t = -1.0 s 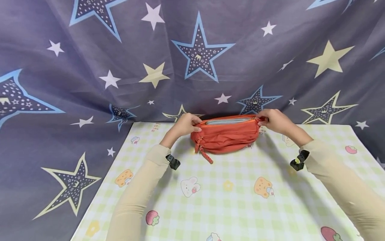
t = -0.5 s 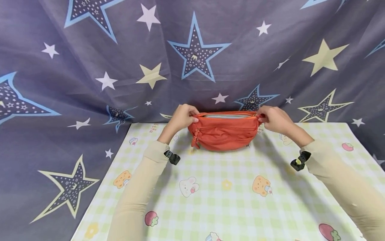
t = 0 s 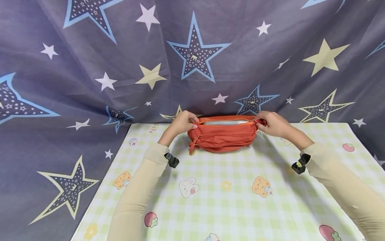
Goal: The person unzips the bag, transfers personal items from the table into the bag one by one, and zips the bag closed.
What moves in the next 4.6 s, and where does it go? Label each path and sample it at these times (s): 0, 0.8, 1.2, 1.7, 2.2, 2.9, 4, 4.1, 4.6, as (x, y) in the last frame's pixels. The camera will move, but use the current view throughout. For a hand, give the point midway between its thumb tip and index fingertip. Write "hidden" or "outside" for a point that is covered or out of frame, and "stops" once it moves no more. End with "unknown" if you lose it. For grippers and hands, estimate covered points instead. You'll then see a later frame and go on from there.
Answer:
left hand: (193, 125) (244, 120) (251, 121) (248, 119) (245, 120) (241, 117) (223, 118) (221, 118) (205, 115)

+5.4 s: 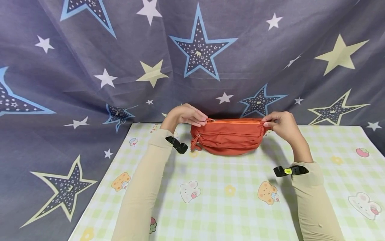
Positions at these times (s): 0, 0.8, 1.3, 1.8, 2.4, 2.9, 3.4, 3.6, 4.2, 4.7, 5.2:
left hand: (200, 119) (188, 120) (186, 123) (190, 121) (189, 125) (191, 127) (194, 125) (194, 125) (196, 126) (194, 124) (194, 118)
right hand: (257, 122) (258, 123) (258, 123) (258, 123) (267, 128) (256, 127) (254, 125) (256, 126) (256, 127) (256, 126) (257, 119)

